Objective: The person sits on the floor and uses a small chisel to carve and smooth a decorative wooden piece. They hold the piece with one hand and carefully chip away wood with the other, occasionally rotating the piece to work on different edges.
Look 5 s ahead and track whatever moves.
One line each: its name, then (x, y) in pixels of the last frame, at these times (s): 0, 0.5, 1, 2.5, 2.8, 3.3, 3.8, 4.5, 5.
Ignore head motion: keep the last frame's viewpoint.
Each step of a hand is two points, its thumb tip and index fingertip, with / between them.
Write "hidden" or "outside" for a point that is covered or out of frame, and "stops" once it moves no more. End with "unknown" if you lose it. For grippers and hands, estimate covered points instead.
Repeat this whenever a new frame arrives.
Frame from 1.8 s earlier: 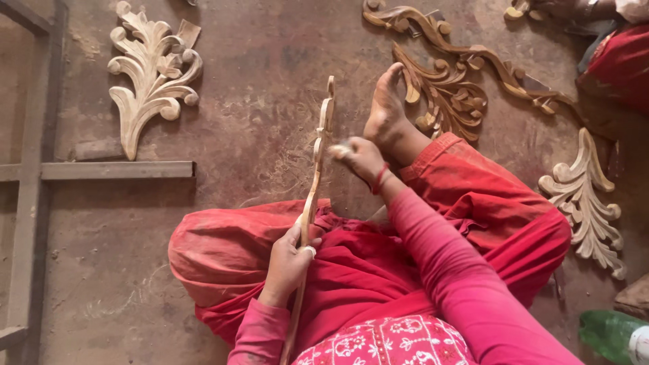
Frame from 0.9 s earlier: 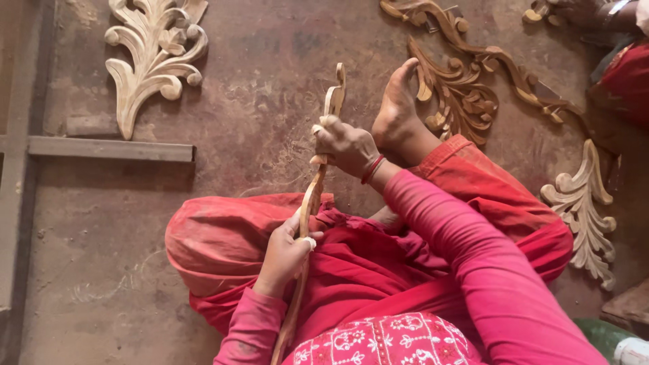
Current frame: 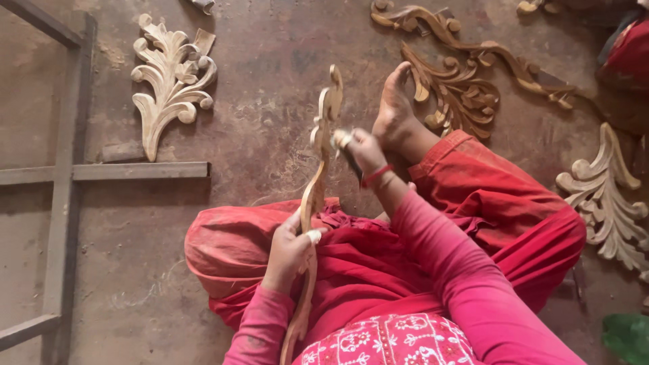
long carved wooden scroll piece: (307, 199) (314, 186) (316, 182) (314, 172) (314, 186) (315, 188) (312, 185) stops
small folded piece of sandpaper: (347, 154) (329, 193) (322, 166) (313, 198) (324, 189) (324, 150) (325, 158) (332, 166) (320, 148)
left hand: (316, 233)/(313, 202) (317, 207)/(319, 182) (320, 209)/(318, 182) (315, 205)/(318, 196) (315, 208)/(314, 178) (317, 212)/(315, 185) (318, 215)/(315, 187) (320, 214)/(315, 184) (316, 216)/(315, 186)
right hand: (338, 131)/(339, 137) (317, 172)/(311, 178) (316, 144)/(315, 152) (308, 178)/(325, 193) (314, 160)/(317, 177) (317, 142)/(326, 151) (326, 145)/(325, 149) (325, 150)/(321, 158) (322, 139)/(327, 146)

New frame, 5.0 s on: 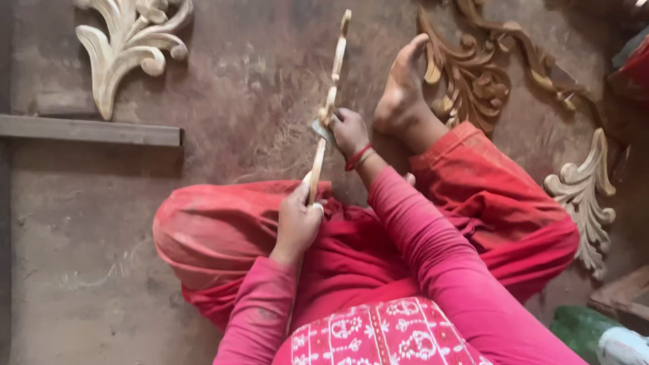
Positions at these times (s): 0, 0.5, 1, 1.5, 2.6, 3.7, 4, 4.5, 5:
long carved wooden scroll piece: (315, 170) (304, 173) (288, 171) (310, 153) (311, 166) (322, 174) (320, 175) (317, 142) (322, 168)
small folded piece of sandpaper: (321, 129) (326, 136) (320, 116) hidden hidden (338, 119) (329, 140) (332, 140) (335, 141)
left hand: (314, 209)/(316, 175) (310, 205)/(314, 174) (300, 190)/(302, 174) (305, 183)/(311, 170) (315, 191)/(321, 166) (328, 187)/(326, 162) (325, 184)/(323, 159) (308, 194)/(312, 179) (317, 188)/(321, 172)
right hand: (324, 119)/(328, 127) (326, 116)/(326, 127) (321, 123)/(321, 115) (333, 104)/(333, 102) (336, 102)/(335, 97) (345, 107)/(350, 113) (330, 120)/(324, 130) (305, 150)/(313, 142) (327, 132)/(342, 141)

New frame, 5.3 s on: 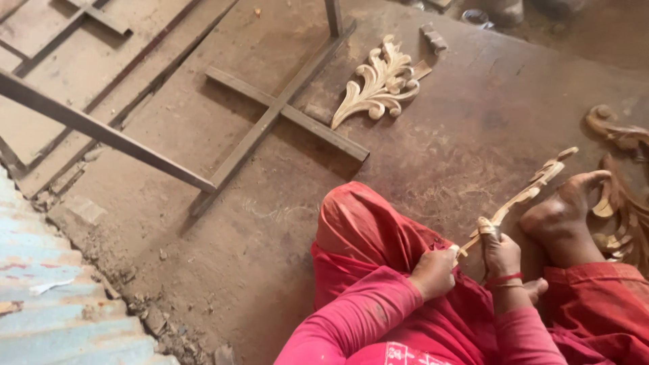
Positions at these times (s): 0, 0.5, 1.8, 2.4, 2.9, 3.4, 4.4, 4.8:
long carved wooden scroll piece: (462, 250) (452, 236) (470, 254) (473, 251) (469, 247) (469, 246) (460, 250) (454, 255)
small folded piece of sandpaper: (491, 233) (469, 228) (492, 236) (500, 235) (491, 241) (495, 225) (505, 220) (476, 242)
left hand: (450, 264)/(458, 254) (442, 252)/(451, 246) (461, 267)/(464, 258) (464, 266)/(471, 257) (461, 267)/(465, 255) (458, 263)/(465, 251) (449, 265)/(459, 250) (446, 267)/(457, 250)
right hand: (490, 217)/(485, 232) (464, 223)/(468, 236) (477, 227)/(496, 237) (488, 223)/(510, 234) (478, 233)/(494, 229) (481, 218)/(495, 234) (492, 211)/(497, 227) (465, 235)/(476, 246)

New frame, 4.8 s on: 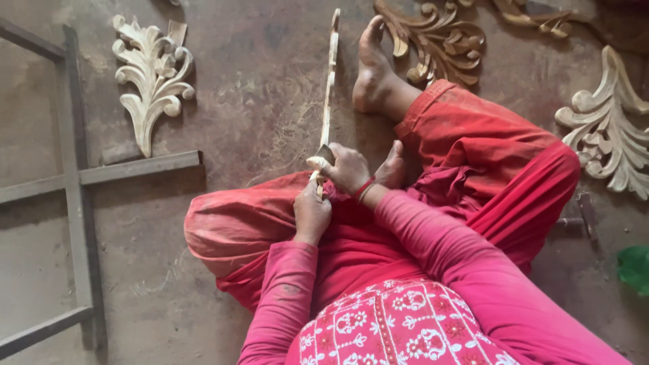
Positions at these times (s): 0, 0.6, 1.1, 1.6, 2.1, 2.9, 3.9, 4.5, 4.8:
long carved wooden scroll piece: (320, 178) (317, 188) (318, 158) (322, 162) (315, 168) (330, 149) (331, 182) (331, 168) (318, 146)
small folded piece of sandpaper: (324, 156) (319, 176) (309, 177) (320, 183) (326, 188) hidden hidden (346, 114) (354, 139)
left hand: (322, 193)/(320, 172) (324, 191)/(326, 182) (331, 186)/(332, 184) (327, 183)/(327, 172) (325, 185)/(317, 166) (333, 194)/(331, 186) (328, 197)/(329, 180) (335, 187)/(334, 170) (331, 171)/(330, 163)
right hand: (310, 160)/(329, 158) (316, 174)/(315, 154) (316, 189)/(304, 173) (316, 185)/(308, 171) (331, 203)/(322, 188) (315, 181)/(323, 170) (314, 163)/(321, 153) (338, 113)/(346, 100) (353, 125)/(348, 118)

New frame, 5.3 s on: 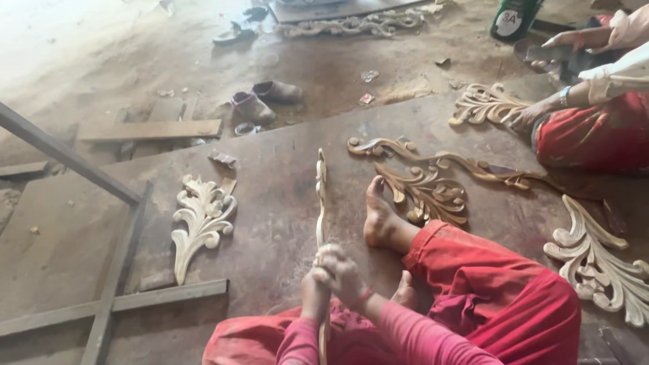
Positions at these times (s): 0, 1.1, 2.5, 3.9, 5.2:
long carved wooden scroll piece: (320, 243) (319, 254) (323, 261) (321, 252) (311, 238)
small folded piece of sandpaper: hidden (322, 276) (320, 283) (315, 273) (305, 259)
left hand: (325, 272)/(331, 265) (331, 275)/(334, 269) (326, 278)/(332, 279) (332, 281)/(329, 279) (327, 345)/(312, 314)
right hand: (316, 274)/(315, 261) (322, 286)/(316, 270) (316, 283)/(307, 274) (315, 277)/(305, 268) (295, 263)/(305, 254)

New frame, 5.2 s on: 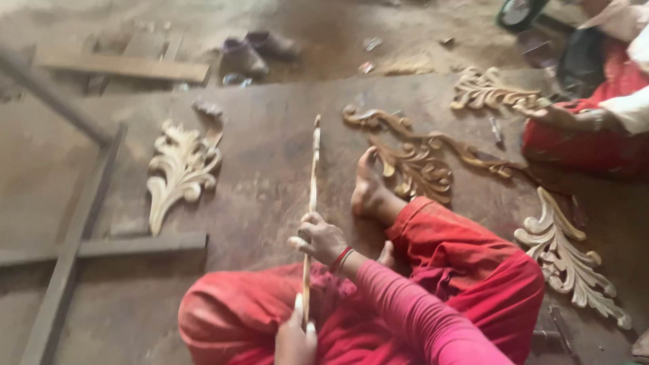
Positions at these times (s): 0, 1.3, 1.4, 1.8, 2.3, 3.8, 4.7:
long carved wooden scroll piece: (310, 215) (313, 229) (312, 217) (310, 218) (312, 237) (293, 133) (367, 118)
small folded piece of sandpaper: (303, 235) (306, 237) (306, 233) (303, 236) (342, 196) (325, 153) (366, 137)
left hand: (311, 322)/(300, 291) (311, 328)/(302, 297) (310, 327)/(300, 296) (307, 319)/(298, 289) (313, 311)/(303, 284) (319, 147)/(306, 121) (379, 123)/(376, 98)
right hand: (294, 237)/(304, 230) (295, 235)/(301, 220) (296, 238)/(300, 223) (292, 233)/(297, 224) (328, 195)/(334, 194) (311, 167)/(324, 155) (354, 142)/(362, 133)

